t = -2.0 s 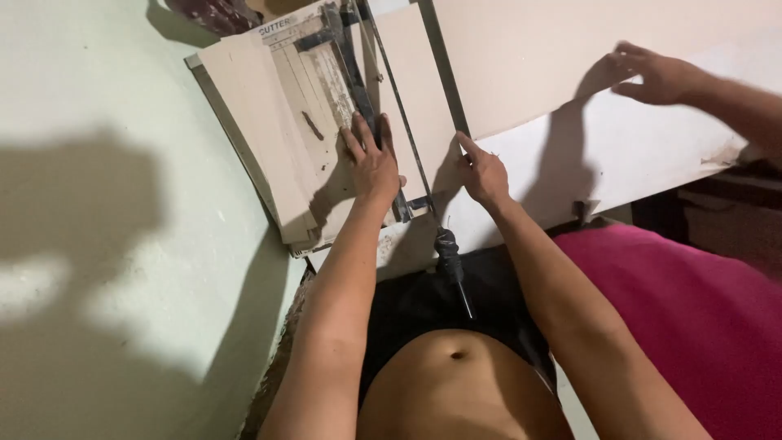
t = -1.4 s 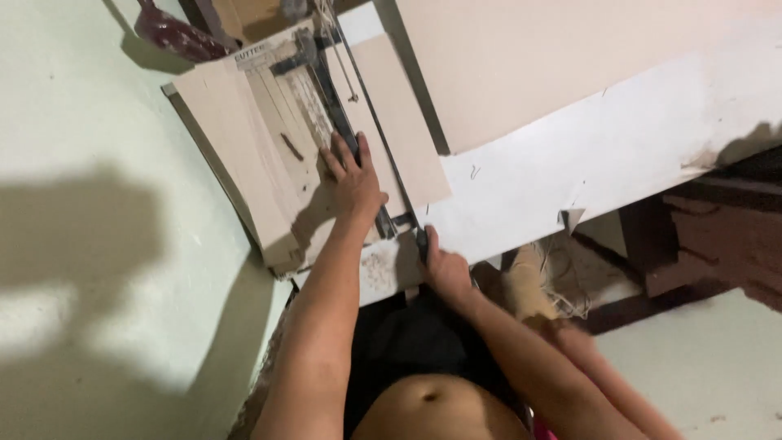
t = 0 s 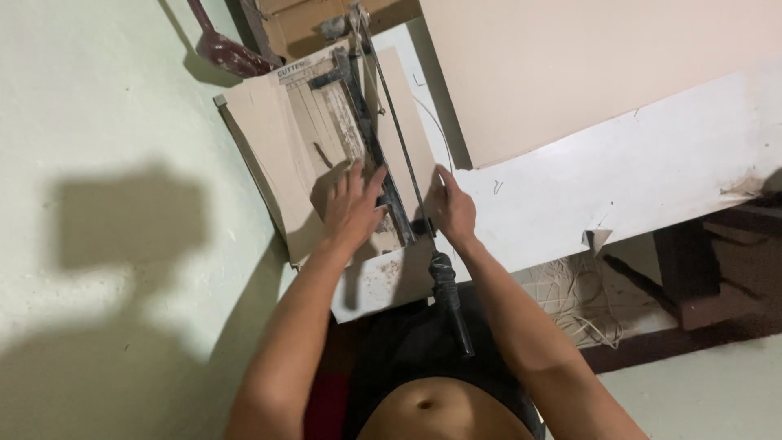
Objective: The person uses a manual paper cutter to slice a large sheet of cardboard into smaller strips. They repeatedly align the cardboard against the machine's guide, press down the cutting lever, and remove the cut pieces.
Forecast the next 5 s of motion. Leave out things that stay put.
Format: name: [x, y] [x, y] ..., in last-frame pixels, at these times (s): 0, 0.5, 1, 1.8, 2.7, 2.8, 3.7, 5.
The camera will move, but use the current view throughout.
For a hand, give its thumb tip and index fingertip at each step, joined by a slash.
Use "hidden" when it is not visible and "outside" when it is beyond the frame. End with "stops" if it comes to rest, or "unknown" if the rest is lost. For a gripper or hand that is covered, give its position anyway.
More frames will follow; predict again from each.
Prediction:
paper cutter lever with black handle: [422, 202] [422, 202] [421, 190] [421, 201] [421, 201] [421, 201] [420, 194] [418, 184]
narrow beige cardboard piece: [403, 134] [407, 133] [419, 125] [413, 120] [388, 138] [390, 136] [390, 133] [258, 211]
left hand: [383, 208]/[383, 170] [402, 204]/[384, 147] [407, 201]/[387, 146] [328, 251]/[331, 252] [410, 207]/[390, 158] [413, 205]/[389, 151] [408, 208]/[388, 156] [207, 147]/[206, 147]
right hand: [439, 188]/[439, 170] [451, 213]/[454, 185] [434, 282]/[444, 241] [431, 190]/[452, 173] [428, 194]/[416, 167] [429, 196]/[416, 167] [431, 304]/[452, 246] [581, 325]/[591, 311]

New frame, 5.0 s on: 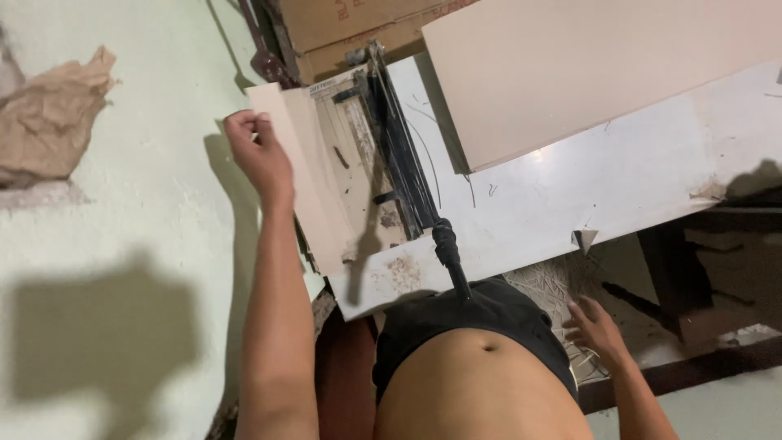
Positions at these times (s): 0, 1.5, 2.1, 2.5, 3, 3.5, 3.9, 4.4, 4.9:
large beige cardboard sheet: [599, 61] [599, 61] [599, 61] [599, 61] [659, 13] [670, 6] [680, 3] [689, 60] [614, 110]
narrow beige cardboard piece: [293, 165] [310, 153] hidden hidden hidden hidden hidden hidden hidden
left hand: [258, 115]/[257, 116] [360, 215]/[312, 189] [415, 206]/[373, 173] [537, 137]/[498, 111] [521, 133]/[475, 141] [489, 129]/[484, 136] [513, 130]/[491, 128] [530, 184]/[524, 177] [358, 249]/[358, 234]
right hand: [571, 304]/[580, 296] [565, 379]/[572, 370] [586, 198]/[602, 176] [578, 184]/[601, 136] [573, 186]/[591, 138] [581, 183]/[593, 136] [586, 177]/[591, 138] [616, 177]/[598, 186] [542, 204]/[549, 212]

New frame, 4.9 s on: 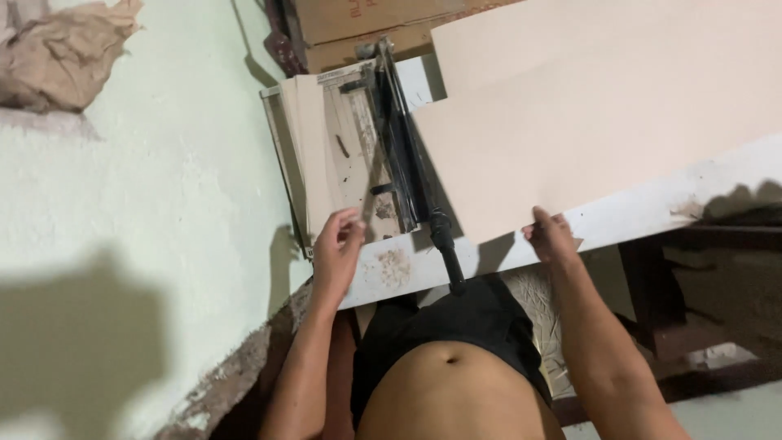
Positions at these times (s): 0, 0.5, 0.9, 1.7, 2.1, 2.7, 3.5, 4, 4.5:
large beige cardboard sheet: [611, 122] [577, 118] [560, 96] [562, 88] [564, 81] [562, 95] [566, 83] [581, 82] [580, 89]
beige cardboard strip: hidden hidden hidden hidden [399, 125] [318, 129] stops
left hand: [359, 223]/[359, 210] [396, 214]/[390, 202] [415, 172]/[403, 130] [408, 182]/[398, 134] [389, 179]/[400, 180] [410, 181]/[399, 146] [410, 187]/[401, 137] [413, 186]/[403, 142] [382, 218]/[381, 225]
right hand: [536, 206]/[542, 215] [482, 199]/[482, 209] [474, 173]/[468, 189] [432, 249]/[445, 218] [478, 181]/[490, 183] [483, 186]/[485, 185] [437, 253]/[445, 213] [438, 255]/[452, 216] [498, 168]/[513, 178]

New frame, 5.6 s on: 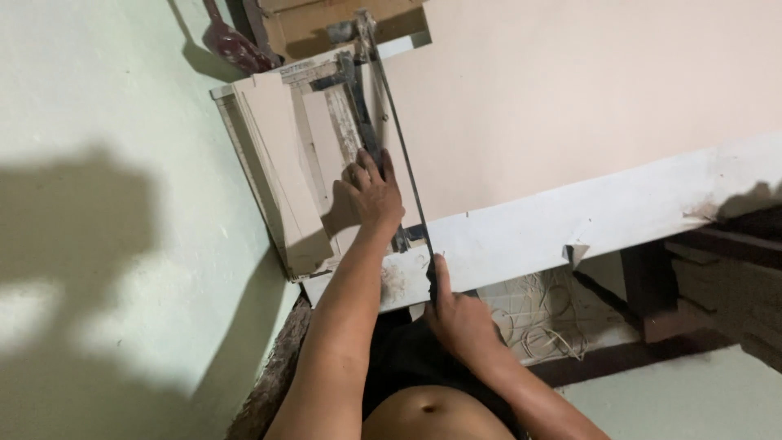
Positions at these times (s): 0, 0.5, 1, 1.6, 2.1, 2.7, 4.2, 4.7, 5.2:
paper cutter lever with black handle: [414, 189] [411, 175] [416, 202] [416, 202] [416, 202] [416, 202] [409, 195] [415, 205] [415, 205]
large beige cardboard sheet: [574, 104] [605, 97] [605, 115] [579, 110] [547, 110] [532, 109] [577, 130] [582, 126] [575, 126]
beige cardboard strip: hidden hidden [374, 160] [326, 155] [326, 155] [326, 155] [326, 155] [326, 155] hidden
beige cardboard strip: hidden hidden hidden hidden hidden hidden hidden [370, 157] [323, 157]
left hand: [400, 211]/[383, 151] [397, 210]/[382, 155] [402, 236]/[400, 244] [389, 193]/[380, 161] [403, 188]/[386, 151] [400, 198]/[383, 151] [394, 210]/[380, 151] [382, 240]/[378, 249] [392, 213]/[382, 169]
right hand: [426, 309]/[440, 252] [439, 287]/[437, 246] [491, 213]/[502, 212] [469, 206]/[469, 212] [471, 205]/[472, 214] [440, 209]/[429, 216] [424, 287]/[436, 248] [506, 197]/[522, 212] [478, 215]/[479, 216]

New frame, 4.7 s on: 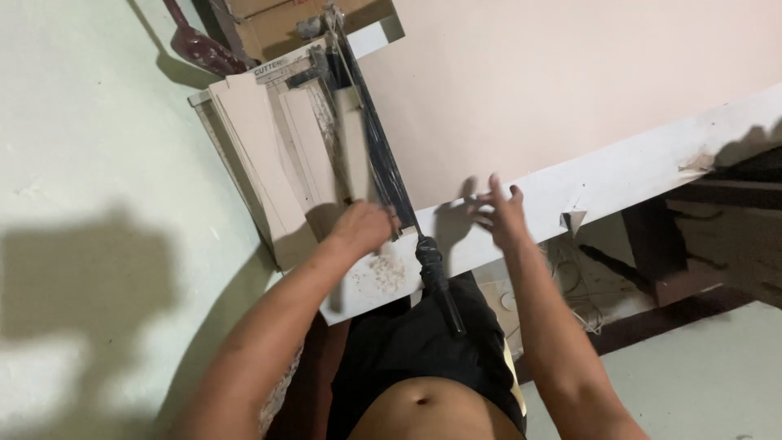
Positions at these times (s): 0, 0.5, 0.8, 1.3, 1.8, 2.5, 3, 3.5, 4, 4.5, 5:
paper cutter lever with black handle: [404, 189] [404, 189] [404, 189] [395, 175] [402, 189] [402, 189] [397, 179] [403, 187] stops
large beige cardboard sheet: [562, 92] [551, 90] [540, 83] [541, 72] [561, 78] [535, 87] [548, 84] [558, 79] [545, 93] stops
beige cardboard strip: [356, 149] [307, 152] [307, 152] [307, 152] [307, 152] hidden hidden hidden hidden hidden hidden
beige cardboard strip: hidden hidden hidden hidden [345, 149] [312, 143] [312, 143] [312, 143] hidden hidden hidden
beige cardboard strip: hidden hidden hidden hidden hidden hidden hidden [363, 151] [313, 140] stops
left hand: [376, 230]/[373, 239] [381, 199]/[366, 157] [388, 208]/[364, 149] [386, 207]/[369, 149] [381, 238]/[376, 247] [387, 205]/[366, 147] [388, 204]/[367, 145] [389, 228]/[390, 237] [369, 215]/[370, 191] [389, 204]/[367, 148] [390, 207]/[384, 164]
right hand: [494, 171]/[514, 186] [469, 194]/[471, 195] [441, 204]/[450, 206] [416, 276]/[430, 233] [499, 176]/[506, 187] [453, 195]/[457, 207] [424, 269]/[431, 229] [494, 180]/[508, 184] [472, 193]/[473, 197] [416, 262]/[437, 211] [420, 288]/[443, 234]

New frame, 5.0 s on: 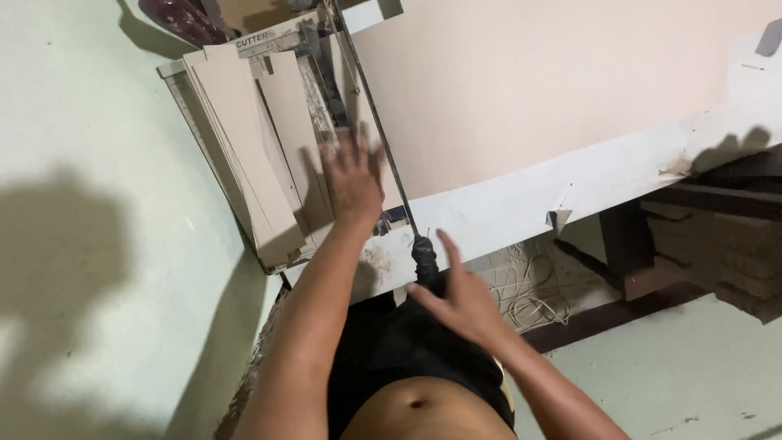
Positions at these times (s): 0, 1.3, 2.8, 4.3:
large beige cardboard sheet: [550, 83] [536, 79] [517, 80] [511, 87]
left hand: [379, 196]/[376, 150] [381, 189]/[358, 131] [383, 193]/[362, 133] [385, 188]/[367, 142]
right hand: [413, 285]/[437, 229] [410, 259]/[444, 200] [452, 185]/[449, 200] [466, 181]/[467, 184]

